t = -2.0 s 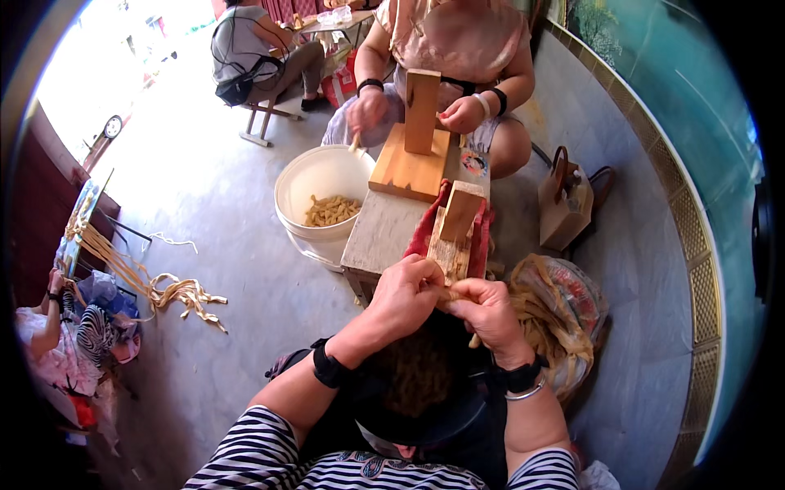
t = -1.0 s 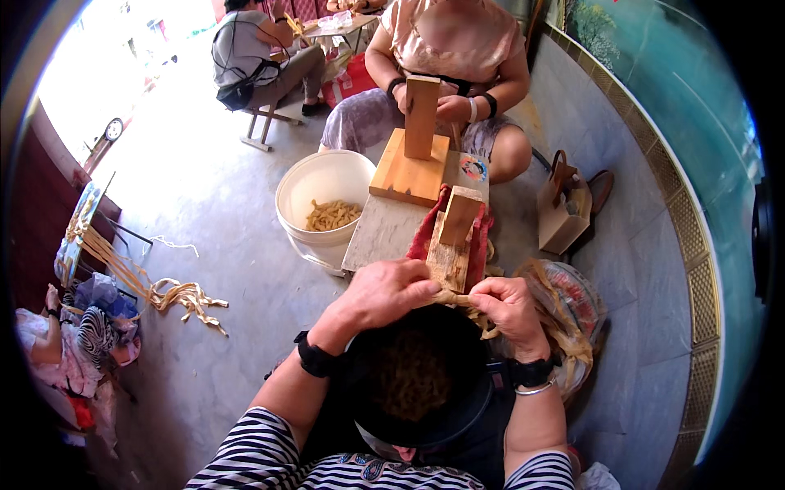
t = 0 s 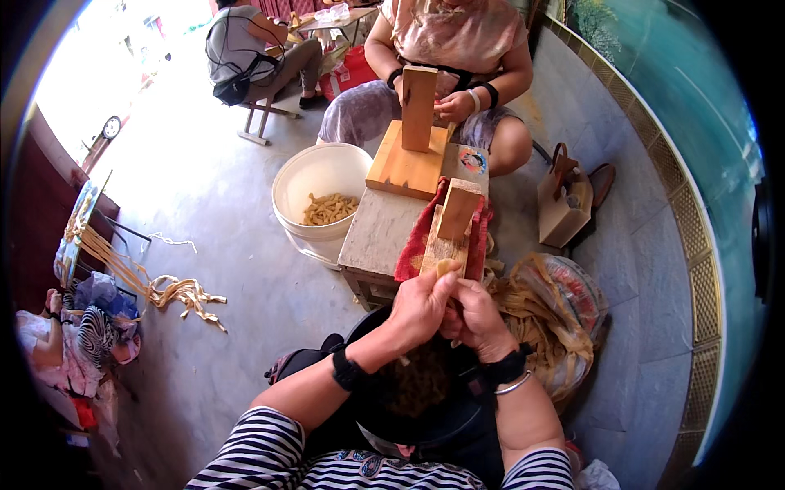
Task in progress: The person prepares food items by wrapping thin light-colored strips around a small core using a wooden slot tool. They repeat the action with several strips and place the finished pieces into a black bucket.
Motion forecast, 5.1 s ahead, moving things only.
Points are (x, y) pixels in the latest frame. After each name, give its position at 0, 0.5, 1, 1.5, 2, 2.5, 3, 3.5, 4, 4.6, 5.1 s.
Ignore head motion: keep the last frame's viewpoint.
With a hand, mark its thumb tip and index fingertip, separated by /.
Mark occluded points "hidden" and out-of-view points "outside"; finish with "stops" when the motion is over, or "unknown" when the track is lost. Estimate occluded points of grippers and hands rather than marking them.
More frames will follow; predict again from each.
pale tofu skin strip: (446, 269) (426, 289) (448, 279) (447, 294) (452, 280) (456, 287) (463, 295) (458, 279) (449, 250) (433, 287) (456, 279)
left hand: (454, 276)/(456, 277) (411, 264)/(421, 247) (440, 290)/(444, 280) (430, 289)/(433, 288) (451, 293)/(439, 286) (427, 276)/(410, 295) (436, 293)/(421, 306) (437, 279)/(432, 274) (435, 253)/(427, 248) (400, 236)/(422, 251) (454, 286)/(461, 267)
right hand: (449, 276)/(443, 299) (437, 297)/(427, 300) (452, 287)/(445, 301) (455, 294)/(452, 299) (466, 289)/(459, 275) (485, 294)/(479, 296) (482, 297)/(482, 306) (474, 276)/(476, 279) (467, 250)/(472, 256) (434, 286)/(428, 307) (446, 289)/(441, 285)

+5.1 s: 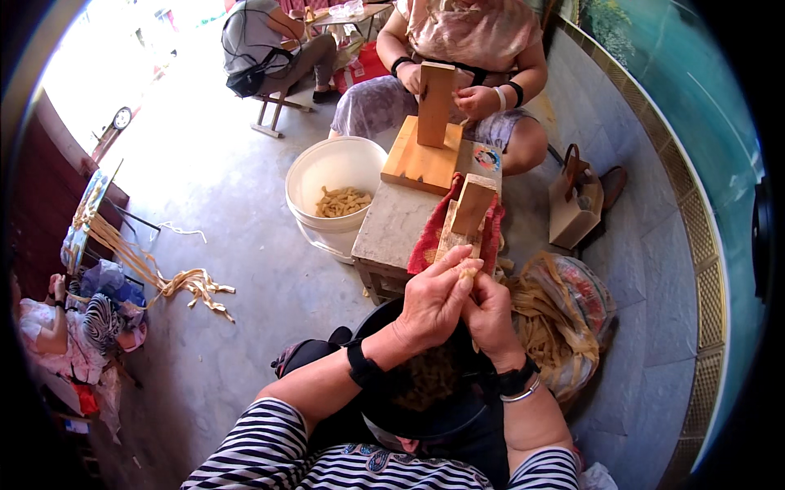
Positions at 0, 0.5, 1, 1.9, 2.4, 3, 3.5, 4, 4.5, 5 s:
pale tofu skin strip: (469, 272) (460, 299) (464, 281) (469, 291) (501, 282) (453, 287) (469, 285) (468, 274) (467, 289) (467, 281)
left hand: (467, 278)/(474, 259) (448, 283)/(451, 288) (451, 270)/(443, 267) (456, 286)/(448, 273) (464, 295)/(452, 310) (448, 254)/(476, 259) (454, 288)/(465, 264) (453, 291)/(458, 281) (451, 282)/(451, 280) (466, 290)/(452, 288)
right hand: (458, 281)/(453, 277) (464, 287)/(469, 302) (478, 279)/(467, 279) (477, 290)/(480, 297) (514, 292)/(486, 264) (457, 301)/(446, 326) (477, 282)/(459, 288) (464, 284)/(458, 296) (459, 289)/(459, 287) (483, 278)/(470, 281)

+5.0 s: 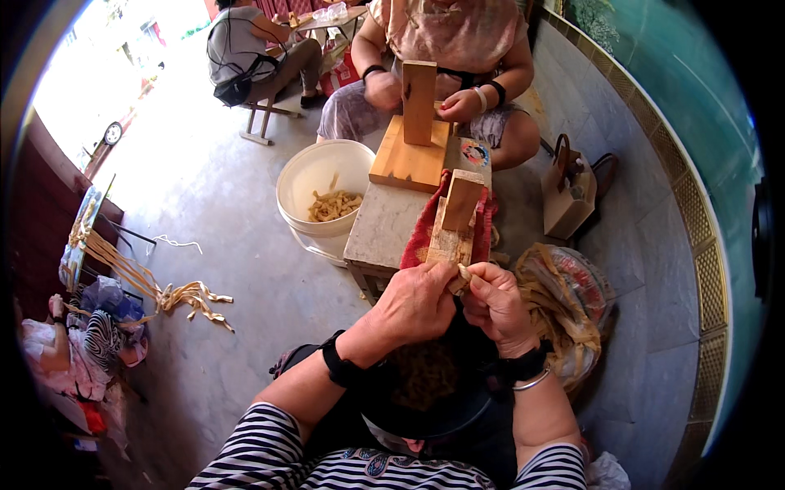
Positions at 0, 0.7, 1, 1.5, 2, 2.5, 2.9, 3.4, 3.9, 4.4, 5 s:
pale tofu skin strip: (460, 278) (466, 292) (460, 306) (457, 235) (462, 246) hidden hidden hidden hidden hidden hidden
beige brimmed sun hat: hidden hidden hidden hidden hidden (558, 456) (558, 456) (558, 456) (558, 456) (565, 472) (567, 469)
red tote bag with pale lining: hidden hidden hidden hidden hidden outside outside (523, 479) (520, 470) (529, 484) (531, 488)
left hand: (459, 287)/(445, 286) (449, 293)/(438, 276) (443, 311)/(435, 311) (442, 237)/(439, 229) (437, 246)/(432, 242) (460, 314)/(460, 305) (523, 388)/(530, 379) (543, 437)/(555, 426) (544, 459)/(556, 444) (526, 441)/(536, 427) (531, 405)/(539, 382)
right hand: (476, 274)/(463, 278) (482, 289)/(476, 296) (478, 304)/(478, 309) (477, 233)/(476, 240) (481, 244)/(485, 249) (613, 291)/(603, 279) (557, 420)/(550, 423) (529, 467)/(521, 467) (509, 484)/(510, 477) (529, 448)/(528, 446) (525, 462)/(525, 461)

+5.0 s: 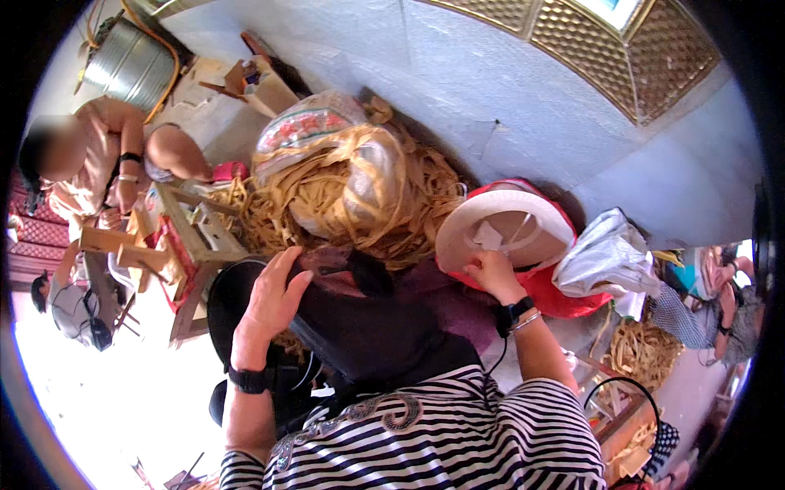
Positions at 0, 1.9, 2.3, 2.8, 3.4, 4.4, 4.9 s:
white woven sack with red and yellow print: (606, 257) (526, 225) (524, 232) stops
beige brimmed sun hat: (505, 233) (469, 210) stops
red tote bag with pale lining: (515, 276) (486, 276) stops
small red tote bag: (570, 298) (570, 298) (588, 278) (577, 320) (548, 306) (576, 269) (582, 268)
left hand: (306, 274)/(296, 250) (355, 294)/(351, 268) (360, 286)/(356, 263) (369, 286)/(363, 265) (368, 290)/(363, 268) (374, 288)/(372, 269) (379, 285)/(378, 265)
right hand: (466, 270)/(470, 267) (558, 229)/(569, 226) (572, 292)/(572, 294) (544, 311)/(551, 307) (548, 285)/(548, 281) (577, 276)/(577, 277) (598, 282)/(597, 269)

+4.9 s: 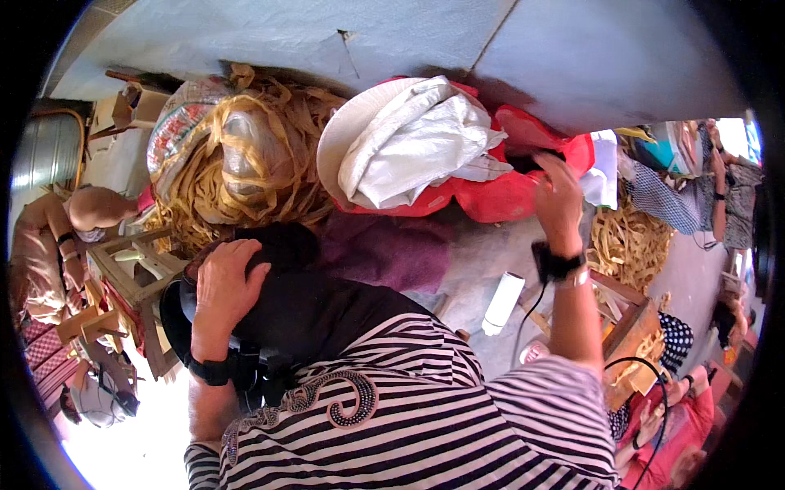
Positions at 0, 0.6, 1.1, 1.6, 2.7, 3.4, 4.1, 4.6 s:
white woven sack with red and yellow print: (415, 145) (415, 145) (415, 145) (415, 145) (415, 145) (415, 145) (418, 128) (427, 125)
beige brimmed sun hat: (340, 141) (340, 141) (340, 141) (340, 141) (340, 141) (340, 141) (339, 130) (372, 112)
small red tote bag: (521, 165) (537, 171) stops
purple cloth: (386, 251) (386, 251) (386, 251) (386, 251) (368, 249) (378, 244) (409, 255) (409, 255)
left hand: (264, 265)/(256, 245) (266, 267)/(258, 250) (263, 267)/(254, 252) (265, 268)/(258, 252) (265, 277)/(256, 259) (267, 276)/(257, 259) (395, 217)/(364, 123) (406, 170)/(371, 119)
right hand: (547, 178)/(541, 163) (487, 302)/(522, 291) (491, 305)/(509, 292) (485, 323)/(495, 312) (411, 259)/(420, 241) (396, 285)/(392, 259) (455, 170)/(461, 154) (473, 166)/(481, 152)

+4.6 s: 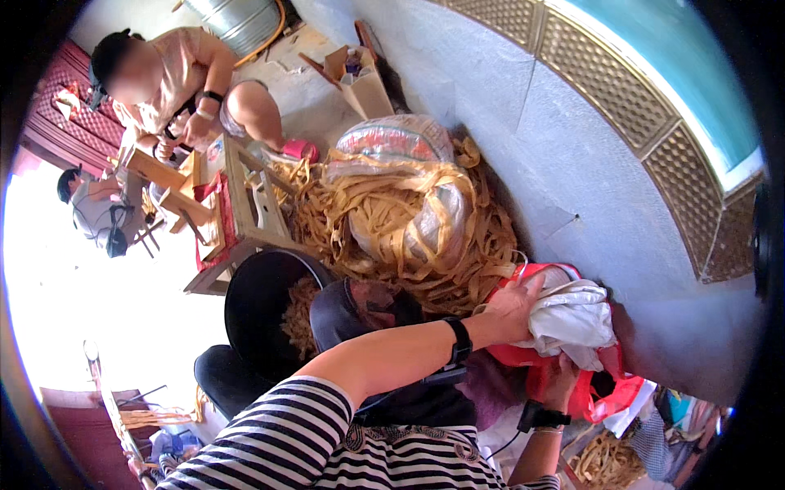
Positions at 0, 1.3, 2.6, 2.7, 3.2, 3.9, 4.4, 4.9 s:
white woven sack with red and yellow print: (570, 318) (404, 171) (413, 167) (412, 168) (421, 177) (406, 175) (409, 199) (400, 184)
beige brimmed sun hat: (540, 277) hidden (512, 136) (509, 138) (437, 204) (355, 297) (503, 125) (493, 164)
small red tote bag: (604, 387) (604, 387) (559, 412) (567, 412) (595, 384) (586, 382) (588, 373) (590, 388)
left hand: (536, 337)/(542, 287) (270, 206)/(268, 175) (236, 172)/(236, 150) (236, 174)/(235, 152) (266, 180)/(262, 158) (290, 190)/(283, 174) (305, 211)/(297, 175) (268, 185)/(304, 177)
right hand: (563, 355)/(572, 347) (544, 329)/(542, 326) (521, 409)/(517, 412) (539, 408)/(537, 410) (573, 349)/(575, 341) (584, 407)/(614, 402) (600, 415)/(600, 417) (586, 423)/(588, 422)

